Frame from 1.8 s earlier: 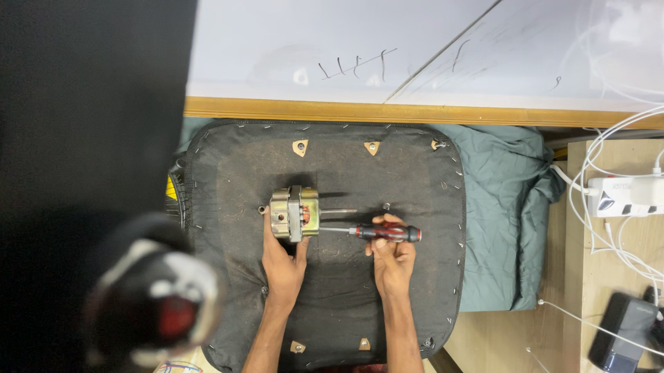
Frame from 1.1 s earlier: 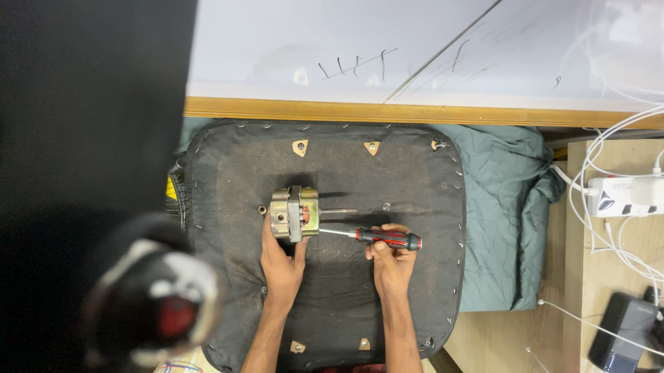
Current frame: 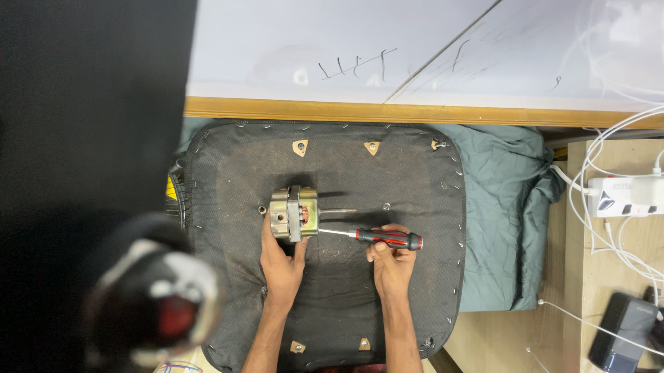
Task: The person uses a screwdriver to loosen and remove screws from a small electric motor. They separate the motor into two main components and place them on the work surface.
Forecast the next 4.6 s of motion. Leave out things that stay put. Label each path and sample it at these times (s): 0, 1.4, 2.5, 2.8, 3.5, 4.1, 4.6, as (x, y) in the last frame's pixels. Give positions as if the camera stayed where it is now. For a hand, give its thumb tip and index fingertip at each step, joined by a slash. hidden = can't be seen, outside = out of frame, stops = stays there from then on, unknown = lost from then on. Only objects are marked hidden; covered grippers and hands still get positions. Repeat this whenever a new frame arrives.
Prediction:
left hand: (305, 237)/(270, 213) (309, 239)/(271, 211) (324, 233)/(268, 207) stops
right hand: (379, 238)/(384, 223) (390, 248)/(390, 233) (383, 246)/(399, 224) (387, 247)/(401, 223) (386, 259)/(403, 231) (382, 254)/(399, 234) (390, 261)/(406, 233)

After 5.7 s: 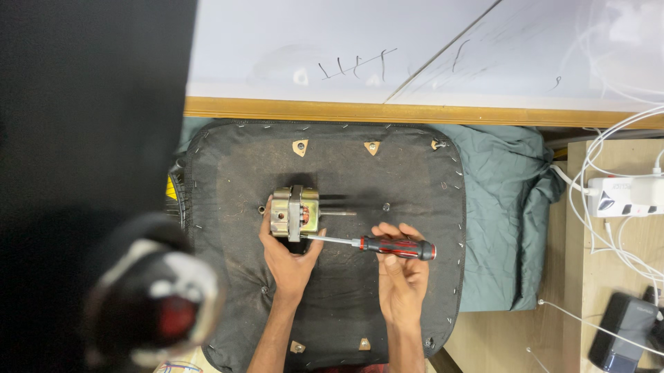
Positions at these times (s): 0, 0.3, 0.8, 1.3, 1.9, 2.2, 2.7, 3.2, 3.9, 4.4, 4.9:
red and black screwdriver: (373, 245) (372, 244) (372, 241) (373, 241) (373, 272) (323, 288) (349, 289) (392, 244) (374, 237) stops
left hand: (322, 232)/(271, 211) (322, 232)/(270, 209) (322, 233)/(272, 211) (322, 234)/(271, 210) (321, 232)/(273, 210) (321, 225)/(273, 206) (324, 229)/(272, 206) (285, 235)/(270, 203) (321, 235)/(266, 206) stops
right hand: (388, 259)/(403, 231) (384, 249)/(397, 231) (385, 262)/(401, 233) (386, 256)/(400, 231) (389, 263)/(391, 250) (337, 283)/(340, 268) (367, 281)/(365, 264) (421, 247)/(421, 234) (389, 246)/(397, 224) stops

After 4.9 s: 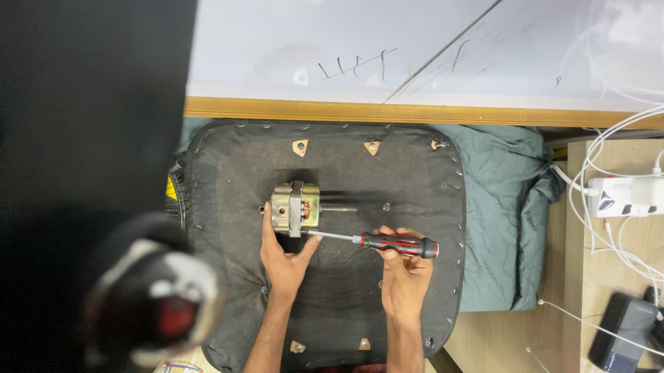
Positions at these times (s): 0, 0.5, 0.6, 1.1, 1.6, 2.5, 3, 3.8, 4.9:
left hand: (320, 235)/(267, 205) (320, 235)/(268, 205) (320, 235)/(267, 205) (285, 235)/(265, 204) (293, 228)/(266, 196) (279, 227)/(268, 195) (287, 229)/(267, 197) (296, 228)/(269, 195) (307, 229)/(268, 196)
right hand: (385, 245)/(401, 223) (387, 251)/(399, 227) (388, 250)/(399, 227) (384, 250)/(397, 228) (380, 252)/(399, 230) (383, 261)/(399, 233) (385, 248)/(396, 227) stops

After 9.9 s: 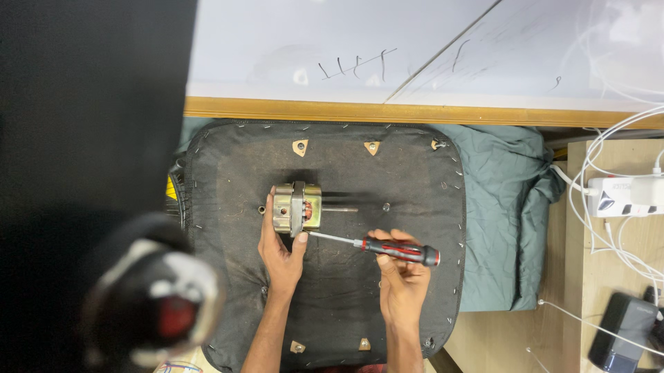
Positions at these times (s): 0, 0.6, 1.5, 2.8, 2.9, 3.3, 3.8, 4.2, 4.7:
small metal electric motor: (299, 208) (299, 208) (301, 210) (307, 219) stops
left hand: (307, 229)/(268, 196) (306, 228)/(268, 196) (327, 229)/(299, 206) (331, 243)/(289, 200) (331, 241)/(288, 201) (331, 240)/(284, 204) (309, 255)/(274, 205) (305, 239)/(276, 204) (305, 239)/(279, 212)
right hand: (378, 256)/(394, 233) (381, 260)/(396, 234) (395, 265)/(407, 243) (398, 255)/(406, 229) (397, 250)/(407, 225) (395, 255)/(410, 227) (394, 254)/(408, 230) stops

